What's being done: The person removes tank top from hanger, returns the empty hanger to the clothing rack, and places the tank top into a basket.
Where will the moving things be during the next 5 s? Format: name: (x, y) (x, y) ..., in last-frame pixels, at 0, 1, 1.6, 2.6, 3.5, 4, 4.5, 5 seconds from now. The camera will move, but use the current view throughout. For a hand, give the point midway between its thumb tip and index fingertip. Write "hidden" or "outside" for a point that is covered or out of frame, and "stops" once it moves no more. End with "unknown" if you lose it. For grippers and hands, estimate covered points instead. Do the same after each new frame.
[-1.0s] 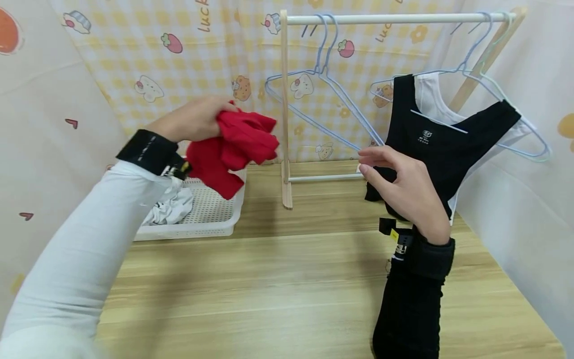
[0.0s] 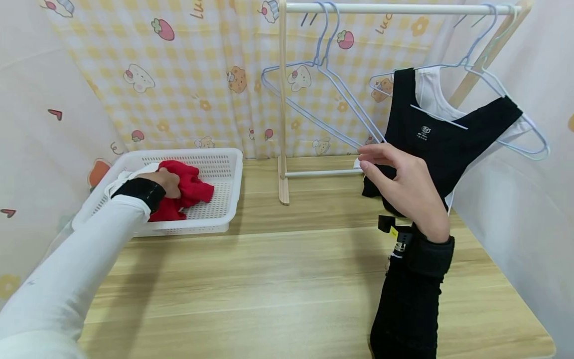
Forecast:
red tank top: (186, 187) (158, 191) stops
black tank top: (437, 145) (437, 145) (437, 145) (437, 145) (437, 145) (437, 145) (415, 148) (399, 194)
blue wire hanger: (464, 90) (464, 90) (464, 90) (464, 90) (462, 90) (463, 87) (479, 73) (429, 149)
left hand: (166, 194) (215, 95) (263, 144) (269, 165) (273, 169) (274, 169) (273, 170) (269, 170)
right hand: (358, 157) (350, 159) (342, 161) (369, 145) (468, 47) (461, 62) (478, 40) (425, 128)

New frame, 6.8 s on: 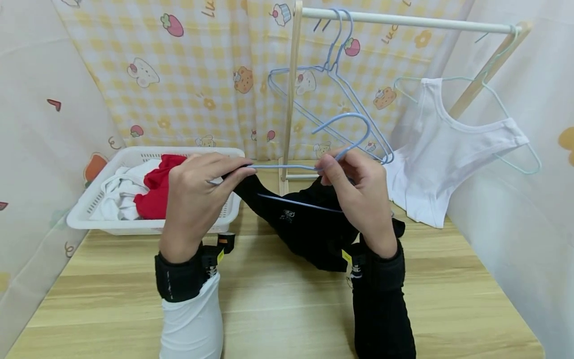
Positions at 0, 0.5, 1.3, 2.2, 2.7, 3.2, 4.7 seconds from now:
black tank top: (308, 221) (317, 214) (317, 215) (322, 225) stops
blue wire hanger: (321, 181) (350, 176) (362, 172) (402, 153) (458, 156) (433, 166) (357, 99)
left hand: (249, 168) (247, 164) (263, 165) (283, 182) (269, 164) (274, 166) (277, 167)
right hand: (319, 162) (351, 152) (373, 145) (442, 139) (511, 148) (448, 145) (362, 46)

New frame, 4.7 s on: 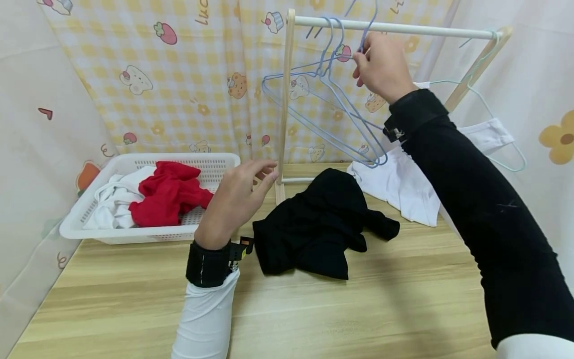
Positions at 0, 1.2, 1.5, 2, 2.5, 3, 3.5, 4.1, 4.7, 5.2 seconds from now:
black tank top: (318, 225) (318, 225) (318, 225) (318, 225) (318, 225) (318, 225) (332, 228) (332, 229) (329, 232) (323, 226)
left hand: (274, 170) (268, 168) (270, 166) (275, 168) (299, 177) (339, 199) (333, 217) (333, 226) (324, 226) (319, 209)
right hand: (354, 51) (359, 50) (350, 87) (334, 145) (336, 153) (346, 153) (343, 155) (344, 157) (346, 157) (351, 155)

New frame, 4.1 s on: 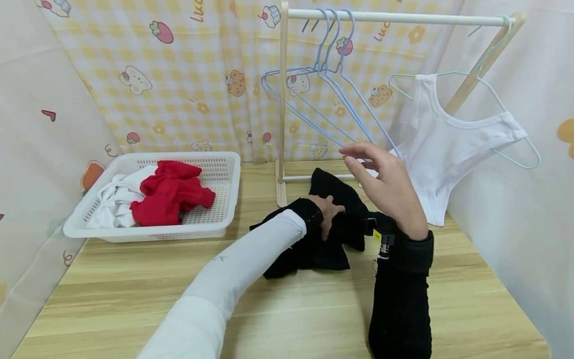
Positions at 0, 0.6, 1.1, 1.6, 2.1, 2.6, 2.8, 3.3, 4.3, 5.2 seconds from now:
black tank top: (331, 228) (329, 231) (320, 226) (288, 174) (216, 147) (183, 176) (179, 180) (206, 199) (195, 196) (195, 196)
left hand: (334, 225) (325, 225) (318, 208) (285, 151) (211, 121) (168, 148) (161, 158) (198, 193) (234, 149) (263, 151)
right hand: (341, 154) (342, 154) (348, 152) (352, 152) (350, 152) (350, 152) (352, 153) (349, 154) (348, 155) (319, 157)

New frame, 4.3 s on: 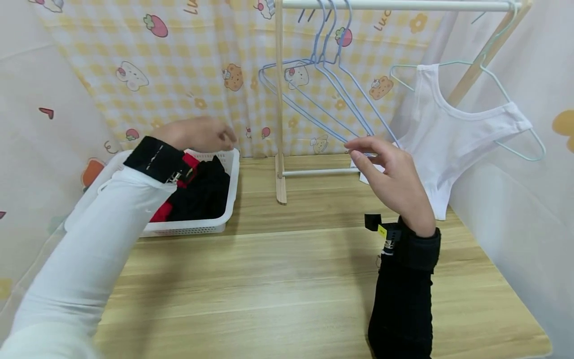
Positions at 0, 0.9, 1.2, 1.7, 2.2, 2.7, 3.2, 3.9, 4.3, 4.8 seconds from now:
white tank top: (440, 142) (440, 142) (440, 142) (440, 142) (440, 142) (440, 142) (440, 142) (440, 142) (434, 138) (423, 153)
mint green wire hanger: (477, 84) (477, 84) (477, 84) (477, 84) (477, 84) (477, 84) (477, 84) (465, 76) (472, 64) (456, 85)
left hand: (231, 145) (258, 147) (268, 152) (268, 154) stops
right hand: (346, 149) (316, 152) (309, 155) (310, 155) (336, 146) (430, 94) (482, 40) (480, 60) (492, 42) (481, 62)

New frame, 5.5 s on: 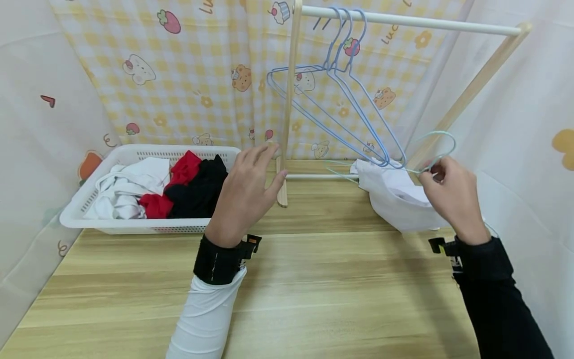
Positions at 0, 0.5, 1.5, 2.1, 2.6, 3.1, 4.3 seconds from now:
white tank top: (399, 197) (377, 196) (308, 206) (315, 205) (323, 196) (324, 208) (323, 214)
mint green wire hanger: (415, 179) (390, 191) (309, 173) (329, 170) (369, 165) (369, 164) (380, 159)
right hand: (427, 170) (395, 185) (310, 159) (331, 148) (380, 137) (382, 137) (400, 137)

